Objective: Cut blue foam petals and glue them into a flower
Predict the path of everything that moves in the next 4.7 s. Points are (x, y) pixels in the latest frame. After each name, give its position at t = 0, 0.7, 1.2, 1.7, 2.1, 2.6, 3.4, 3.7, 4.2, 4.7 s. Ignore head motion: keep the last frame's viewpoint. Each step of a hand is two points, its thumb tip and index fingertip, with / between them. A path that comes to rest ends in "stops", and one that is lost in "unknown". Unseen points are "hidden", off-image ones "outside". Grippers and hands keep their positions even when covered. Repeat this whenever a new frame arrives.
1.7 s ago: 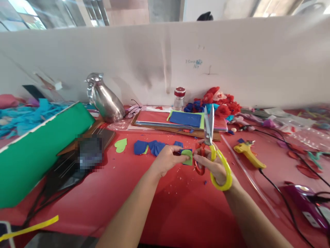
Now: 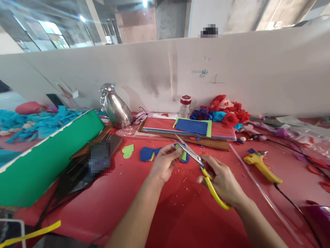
yellow and red handled scissors: (205, 172) (207, 172) (217, 163) (217, 159) (221, 161) (218, 160) (205, 173) stops
green petal template: (181, 152) (179, 153) (182, 155) (184, 170) (175, 184) stops
blue petal piece: (185, 158) (183, 157) (180, 149) (197, 166) (197, 160) (192, 157) (178, 149) (178, 149) (175, 148) (174, 147)
left hand: (185, 150)/(181, 151) (183, 150)/(180, 152) (186, 154)/(183, 154) (191, 174)/(193, 160) (195, 174)/(197, 170) (197, 157)/(195, 156) (185, 150)/(184, 150) (184, 151)/(183, 150) (182, 151)/(181, 150) (180, 148)/(177, 147)
right hand: (196, 172)/(197, 160) (207, 176)/(199, 168) (205, 165)/(206, 158) (202, 164)/(208, 155) (204, 160)/(214, 154) (203, 161)/(209, 155) (193, 175)/(197, 162) (195, 174)/(197, 163) (195, 174)/(199, 170) (197, 174)/(198, 168)

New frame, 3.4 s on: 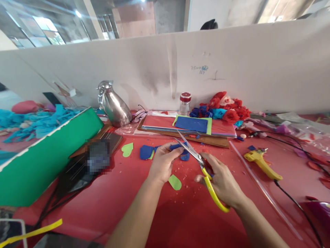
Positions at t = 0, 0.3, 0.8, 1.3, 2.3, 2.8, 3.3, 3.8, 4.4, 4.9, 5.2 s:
yellow and red handled scissors: (205, 171) (205, 172) (205, 172) (206, 173) (206, 171) (206, 170) (205, 170) (206, 170) (209, 162) (224, 156) (224, 156)
left hand: (185, 149)/(183, 148) (184, 149)/(183, 148) (182, 149)/(181, 148) (179, 146)/(177, 145) (182, 148)/(181, 148) (182, 148)/(181, 147) (183, 148)/(181, 148) (182, 148)/(181, 149) (182, 148)/(179, 148) (184, 152)/(180, 147) (185, 153)/(183, 150)
right hand: (193, 173)/(197, 160) (195, 172)/(197, 161) (196, 172)/(199, 168) (197, 172)/(199, 166) (198, 170)/(199, 159) (198, 169)/(199, 159) (200, 171)/(198, 162) (206, 172)/(198, 163) (201, 162)/(204, 158) (212, 151)/(212, 153) (211, 154)/(211, 153)

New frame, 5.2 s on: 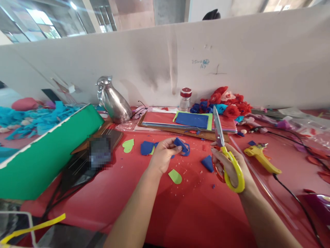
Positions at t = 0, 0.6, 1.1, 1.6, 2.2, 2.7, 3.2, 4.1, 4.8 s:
yellow and red handled scissors: (224, 151) (229, 147) (237, 145) (221, 154) (224, 162) (239, 172) stops
blue petal piece: (180, 144) (196, 163) (196, 164) (196, 164) (196, 164) (195, 163) (192, 169) (197, 154) (198, 156)
folded blue square piece: (207, 163) (207, 163) (216, 152) (183, 147) (179, 147) (179, 150) (185, 153) (201, 159) (204, 161)
left hand: (185, 148)/(183, 145) (195, 162)/(195, 156) (204, 152)/(205, 147) (179, 147)/(175, 145) (178, 147)/(175, 146) (181, 149)/(178, 149) (185, 151)/(185, 148) (198, 158)/(198, 160) (200, 162)/(200, 161)
right hand: (211, 148)/(211, 148) (221, 148)/(222, 143) (225, 146)/(225, 140) (212, 153)/(213, 146) (224, 165)/(224, 159) (195, 164)/(197, 161) (193, 169)/(194, 165) (198, 156)/(200, 149) (198, 157)/(200, 146)

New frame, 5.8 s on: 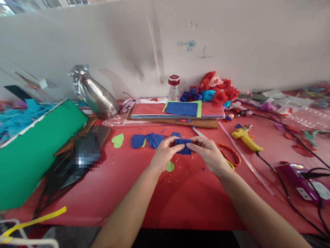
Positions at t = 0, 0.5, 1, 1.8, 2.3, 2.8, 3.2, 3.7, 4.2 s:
yellow and red handled scissors: (224, 153) (224, 153) (224, 153) (224, 153) (212, 149) (202, 149) (187, 150) (185, 151) (183, 154)
folded blue square piece: (183, 145) (183, 143) (180, 143) (181, 143) (170, 135) (160, 131) (160, 123) (164, 128) (163, 129)
left hand: (185, 145)/(185, 143) (186, 146)/(185, 144) (183, 142)/(182, 141) (184, 145)/(183, 142) (173, 136)/(168, 137) (160, 131)/(157, 133) (161, 123)/(158, 124) (167, 127)/(164, 129) (166, 128)/(162, 131)
right hand: (187, 144)/(186, 145) (188, 146)/(187, 145) (185, 145)/(186, 147) (184, 148)/(184, 147) (217, 154)/(214, 149) unknown

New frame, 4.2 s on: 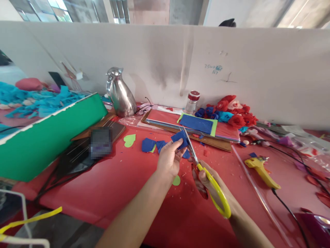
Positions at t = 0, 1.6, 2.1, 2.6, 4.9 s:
yellow and red handled scissors: (201, 170) hidden (208, 172) (221, 161) (206, 176)
folded blue square piece: (179, 140) (185, 145) (182, 144) (195, 161) (180, 143)
left hand: (182, 140)/(178, 141) (190, 146)/(188, 145) (186, 146)/(184, 145) (198, 166)/(198, 164) (183, 144)/(179, 143)

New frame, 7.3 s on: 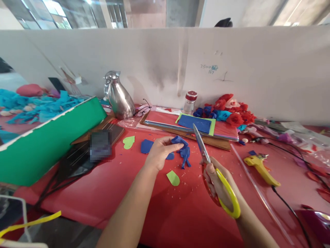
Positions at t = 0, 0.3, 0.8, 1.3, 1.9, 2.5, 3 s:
yellow and red handled scissors: (213, 170) (213, 171) (217, 167) (228, 169) (222, 170) (223, 174) (223, 174)
blue offcut scraps: hidden (185, 156) (185, 156) (188, 164) (195, 171) (126, 208) hidden
left hand: (183, 145)/(181, 143) (184, 144)/(182, 141) (183, 143)/(182, 141) (190, 164)/(188, 163) (193, 169)/(194, 174) (124, 207)/(126, 214) unknown
right hand: (207, 164)/(202, 171) (206, 164)/(201, 168) (209, 159)/(204, 161) (223, 166)/(230, 170) (222, 174)/(226, 170) (181, 151)/(181, 150) (181, 148)/(181, 149)

